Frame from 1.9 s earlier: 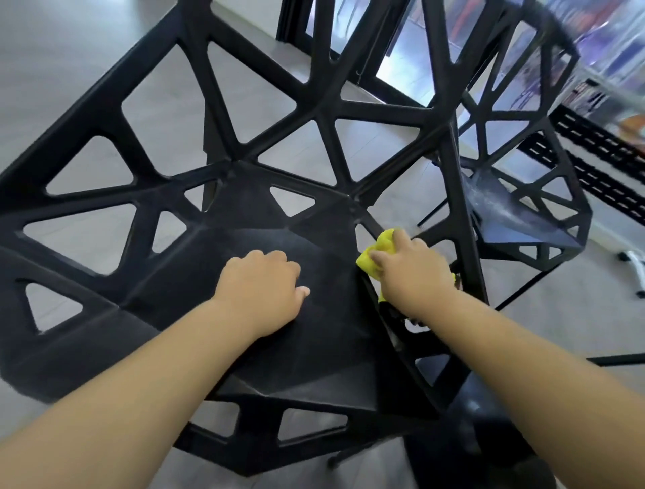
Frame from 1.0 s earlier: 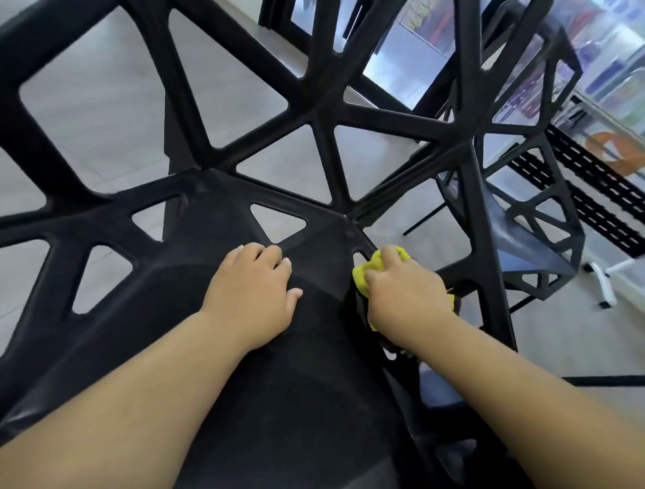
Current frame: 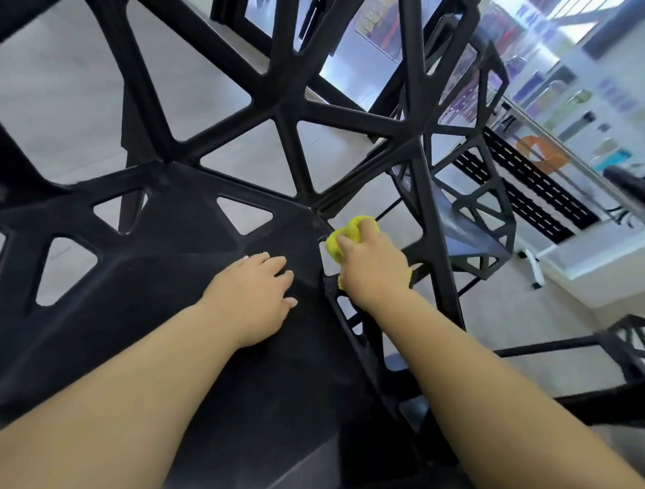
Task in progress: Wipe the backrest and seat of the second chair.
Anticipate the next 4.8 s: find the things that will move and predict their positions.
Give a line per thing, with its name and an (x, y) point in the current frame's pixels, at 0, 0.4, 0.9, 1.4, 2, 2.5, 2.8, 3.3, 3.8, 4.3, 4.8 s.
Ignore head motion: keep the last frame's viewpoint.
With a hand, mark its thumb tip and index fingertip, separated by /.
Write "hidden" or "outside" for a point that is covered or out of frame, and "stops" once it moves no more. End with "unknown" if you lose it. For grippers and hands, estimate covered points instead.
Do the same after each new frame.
yellow cleaning cloth: (353, 240) (420, 252) (407, 138) (457, 341) (410, 396) (337, 389) (324, 285) (261, 261) (253, 368) (249, 415) outside
black geometric lattice chair: (242, 247) (242, 247) (242, 247) (242, 247) (242, 247) (242, 247) (242, 247) (242, 247) (242, 247) (244, 248) (263, 303)
left hand: (300, 290)/(296, 263) (308, 295)/(289, 274) (315, 292)/(291, 272) (313, 294)/(288, 273) (310, 296)/(287, 279) (259, 352)/(251, 325) (134, 383)/(129, 345) (54, 407)/(66, 382) (21, 429)/(3, 405) outside unknown
right hand: (352, 260)/(346, 245) (431, 301)/(420, 268) (406, 149)/(403, 130) (449, 345)/(452, 323) (407, 399)/(414, 364) (324, 401)/(330, 354) (314, 288)/(326, 277) (254, 264)/(256, 248) (237, 382)/(239, 336) (242, 413)/(255, 374) outside

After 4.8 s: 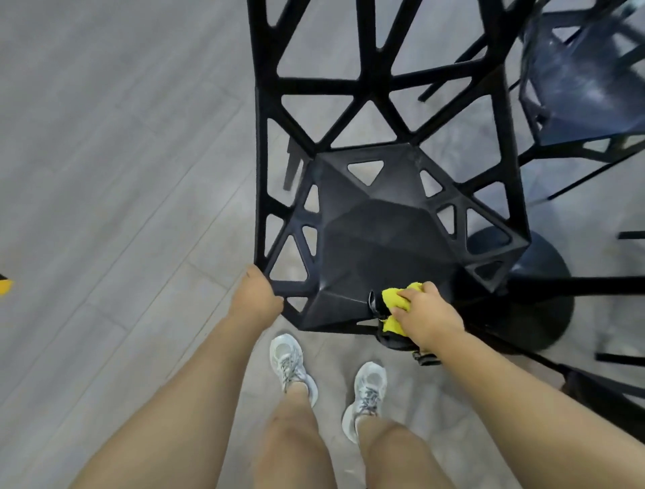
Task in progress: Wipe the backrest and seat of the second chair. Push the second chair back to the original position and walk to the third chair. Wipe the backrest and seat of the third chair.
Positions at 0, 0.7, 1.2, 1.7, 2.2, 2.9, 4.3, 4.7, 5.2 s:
yellow cleaning cloth: (398, 311) (471, 329) (418, 305) (286, 226) outside outside outside outside outside
black geometric lattice chair: (369, 197) (382, 223) (396, 213) stops
black geometric lattice chair: (574, 66) (574, 66) (574, 66) (574, 66) (574, 66) (574, 66) (566, 66) (558, 75) (553, 46)
left hand: (278, 294)/(259, 275) (316, 366)/(302, 347) (218, 319)/(209, 282) outside/(21, 104) outside outside outside outside outside
right hand: (395, 303)/(398, 295) (471, 321)/(462, 297) (418, 283)/(406, 261) (276, 199)/(291, 181) outside outside outside outside outside

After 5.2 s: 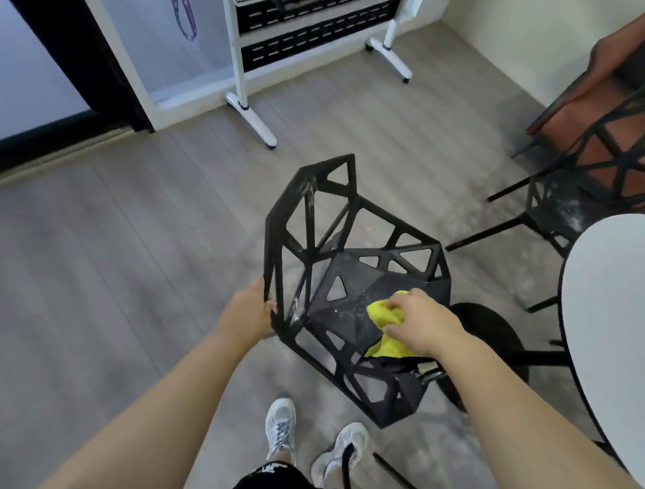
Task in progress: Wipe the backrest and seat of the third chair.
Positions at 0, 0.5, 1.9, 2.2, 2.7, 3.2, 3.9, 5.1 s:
yellow cleaning cloth: (389, 329) (348, 245) (316, 180) (293, 133) (293, 136) (258, 171) (303, 124) (360, 153)
black geometric lattice chair: (343, 297) (331, 270) (307, 196) (309, 196) (310, 195) (309, 195) (303, 194) (300, 193)
left hand: (267, 294)/(266, 291) (240, 203)/(242, 204) (238, 195)/(252, 199) (236, 194)/(249, 199) (236, 195)/(248, 195) (238, 197)/(249, 195) (258, 152)/(251, 148) (252, 159)/(246, 158)
right hand: (380, 321)/(381, 299) (344, 237)/(344, 219) (314, 181)/(315, 160) (286, 134)/(290, 113) (292, 132)/(293, 107) (262, 179)/(247, 157) (296, 129)/(297, 102) (356, 168)/(359, 147)

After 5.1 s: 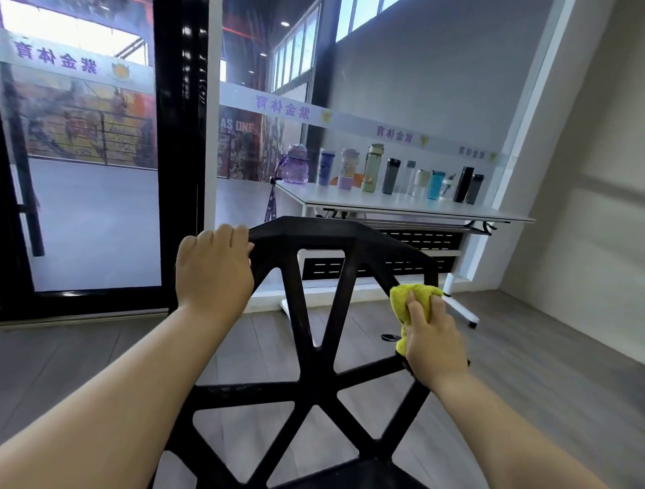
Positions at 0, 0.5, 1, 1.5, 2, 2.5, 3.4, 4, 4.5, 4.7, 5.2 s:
yellow cleaning cloth: (411, 311) (411, 310) (424, 266) (425, 349) (351, 365) (346, 373) (320, 408) (307, 282) (293, 235) (258, 274) (261, 229)
black geometric lattice chair: (317, 388) (318, 388) (317, 387) (320, 389) (316, 391) (314, 391) (303, 457) (306, 406) (303, 405) stops
left hand: (236, 246)/(229, 243) (288, 360)/(271, 332) (263, 373)/(272, 376) (263, 375)/(274, 380) (265, 375)/(275, 381) (262, 381)/(274, 381) (179, 409)/(167, 362) (176, 403)/(170, 374) (172, 404)/(166, 376) (172, 399)/(168, 374) (171, 398)/(170, 372)
right hand: (406, 334)/(410, 301) (405, 322)/(410, 294) (421, 283)/(426, 249) (428, 349)/(436, 336) (337, 394)/(347, 358) (340, 385)/(351, 359) (312, 447)/(311, 397) (298, 301)/(304, 265) (284, 241)/(295, 206) (250, 294)/(251, 252) (256, 239)/(259, 206)

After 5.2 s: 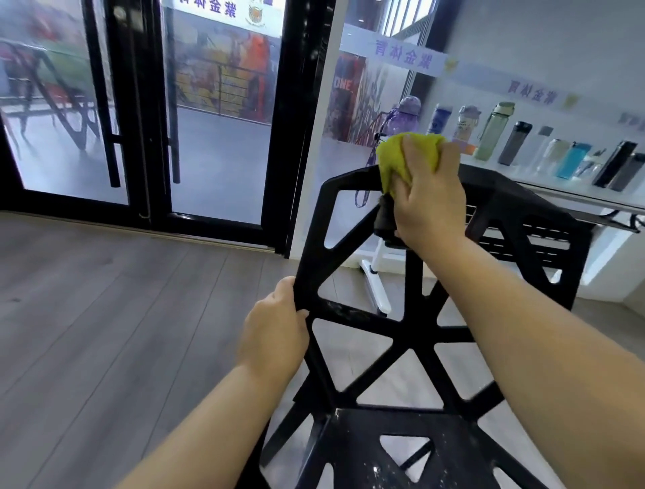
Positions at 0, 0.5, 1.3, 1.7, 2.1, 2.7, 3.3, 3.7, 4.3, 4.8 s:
yellow cleaning cloth: (403, 163) (344, 175) (354, 300) (391, 324) (421, 348) (298, 299) (400, 342) (359, 410) (342, 397) (414, 312)
black geometric lattice chair: (416, 335) (414, 336) (423, 350) (436, 363) (415, 398) (421, 360) (414, 434) (440, 431) (422, 404) (411, 393)
left hand: (303, 300)/(304, 279) (292, 301)/(295, 280) (284, 312)/(285, 319) (288, 311)/(283, 317) (287, 313)/(284, 319) (275, 316)/(283, 337) (282, 324)/(287, 319) (293, 318)/(282, 304) (305, 298)/(288, 298) (305, 299)/(296, 282)
right hand: (397, 173)/(404, 140) (343, 209)/(333, 163) (342, 309)/(354, 273) (375, 351)/(389, 318) (421, 362)/(443, 346) (295, 329)/(292, 282) (401, 366)/(408, 325) (367, 422)/(369, 381) (350, 400)/(347, 394) (419, 318)/(426, 290)

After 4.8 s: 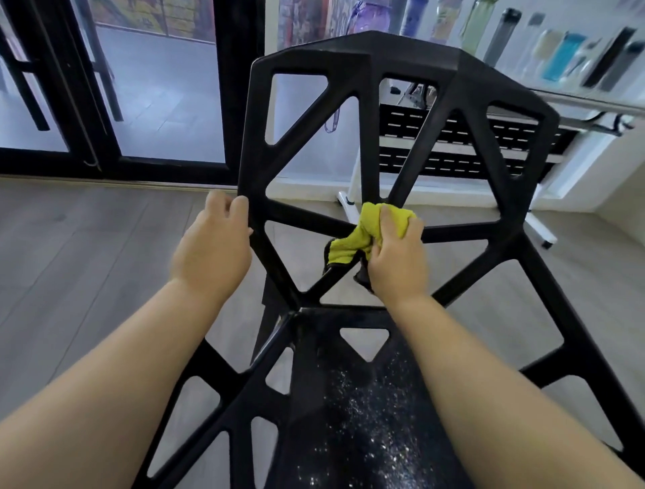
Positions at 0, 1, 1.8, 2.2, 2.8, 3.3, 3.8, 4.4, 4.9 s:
yellow cleaning cloth: (371, 232) (424, 300) (423, 306) (336, 284) (262, 236) (306, 301) (267, 371) (262, 393) (272, 349)
black geometric lattice chair: (365, 313) (365, 309) (363, 313) (357, 356) (359, 320) (372, 320) (358, 320) (349, 329) (347, 345)
left hand: (243, 229)/(231, 210) (325, 230)/(319, 222) (318, 236)/(326, 206) (233, 273)/(235, 238) (205, 270)/(211, 294) (210, 270)/(216, 292) (206, 271)/(218, 273) (202, 269)/(214, 272) (173, 351)/(190, 364)
right hand: (375, 238)/(383, 208) (430, 306)/(434, 279) (424, 301)/(429, 316) (335, 291)/(358, 253) (241, 248)/(243, 209) (313, 315)/(293, 298) (257, 373)/(263, 324) (250, 398)/(264, 361) (266, 348)/(286, 324)

